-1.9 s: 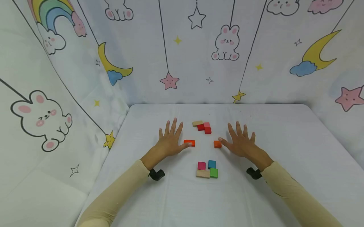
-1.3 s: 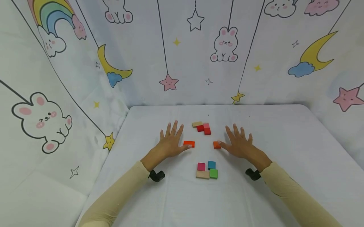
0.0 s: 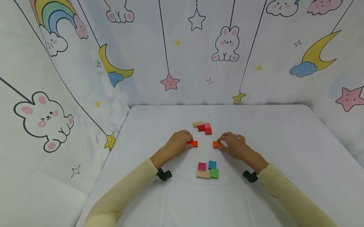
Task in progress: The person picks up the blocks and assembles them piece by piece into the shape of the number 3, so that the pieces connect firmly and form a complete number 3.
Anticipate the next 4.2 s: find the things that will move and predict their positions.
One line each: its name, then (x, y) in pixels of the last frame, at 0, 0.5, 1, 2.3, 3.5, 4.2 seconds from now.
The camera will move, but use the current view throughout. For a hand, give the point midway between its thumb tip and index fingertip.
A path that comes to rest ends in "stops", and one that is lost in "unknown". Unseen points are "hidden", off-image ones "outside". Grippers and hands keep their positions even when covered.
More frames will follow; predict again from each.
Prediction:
long orange block: (193, 144) (199, 145) stops
orange square block: (217, 144) (209, 145) stops
red square block: (208, 131) (208, 131) (208, 131) (208, 131) (208, 138) (210, 139)
right hand: (219, 146) (213, 147) (210, 148) (212, 131) (210, 138) (213, 141)

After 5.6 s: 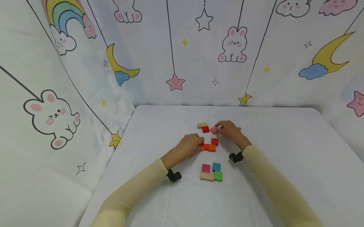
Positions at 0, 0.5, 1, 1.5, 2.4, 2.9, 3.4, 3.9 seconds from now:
long plain wooden block: (202, 125) (202, 125) (202, 125) (202, 125) (202, 129) (203, 131) stops
red square block: (206, 129) (206, 129) (206, 129) (201, 130) (191, 128) stops
right hand: (216, 129) (216, 134) (216, 132) (206, 132) (207, 128) (208, 131) (209, 132) (203, 129)

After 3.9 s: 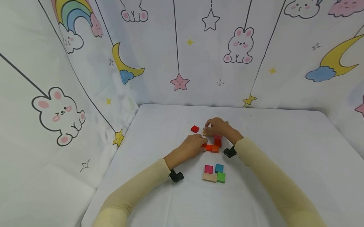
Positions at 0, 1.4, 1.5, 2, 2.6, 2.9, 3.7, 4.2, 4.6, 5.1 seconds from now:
blue square block: (220, 168) (220, 168) (220, 168) (220, 168) (220, 168) (219, 167) (219, 156) stops
green square block: (221, 177) (221, 177) (221, 177) (221, 177) (221, 177) (221, 177) (221, 177) (221, 177) (221, 177) (222, 165)
right hand: (206, 129) (200, 132) (201, 132) (202, 131) (224, 156) (225, 167) (223, 160) (224, 162) (225, 183) (225, 172)

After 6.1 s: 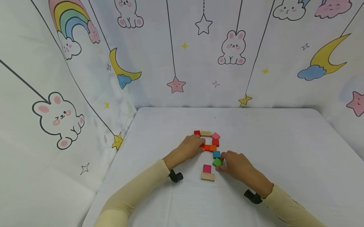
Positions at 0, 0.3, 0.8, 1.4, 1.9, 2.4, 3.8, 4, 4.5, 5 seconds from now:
long plain wooden block: (208, 177) (208, 177) (208, 177) (206, 176) (205, 173) (204, 169) (206, 166) (206, 166) (207, 165) hidden
magenta square block: (207, 168) (207, 168) (207, 168) (204, 168) (190, 163) stops
right hand: (220, 168) (221, 168) (221, 168) (209, 179) (198, 176) (210, 174) (212, 171) (212, 170) (212, 170) (196, 169)

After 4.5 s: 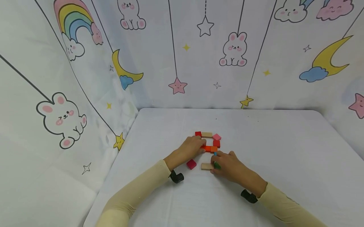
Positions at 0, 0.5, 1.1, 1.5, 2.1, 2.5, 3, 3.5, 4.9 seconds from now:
left hand: (206, 150) (206, 150) (206, 150) (206, 150) (206, 150) (206, 150) (206, 150) (206, 150) (200, 140)
right hand: (213, 171) (197, 169) (197, 169) (198, 169) (199, 170) (199, 170) (201, 170) (201, 170) (220, 141)

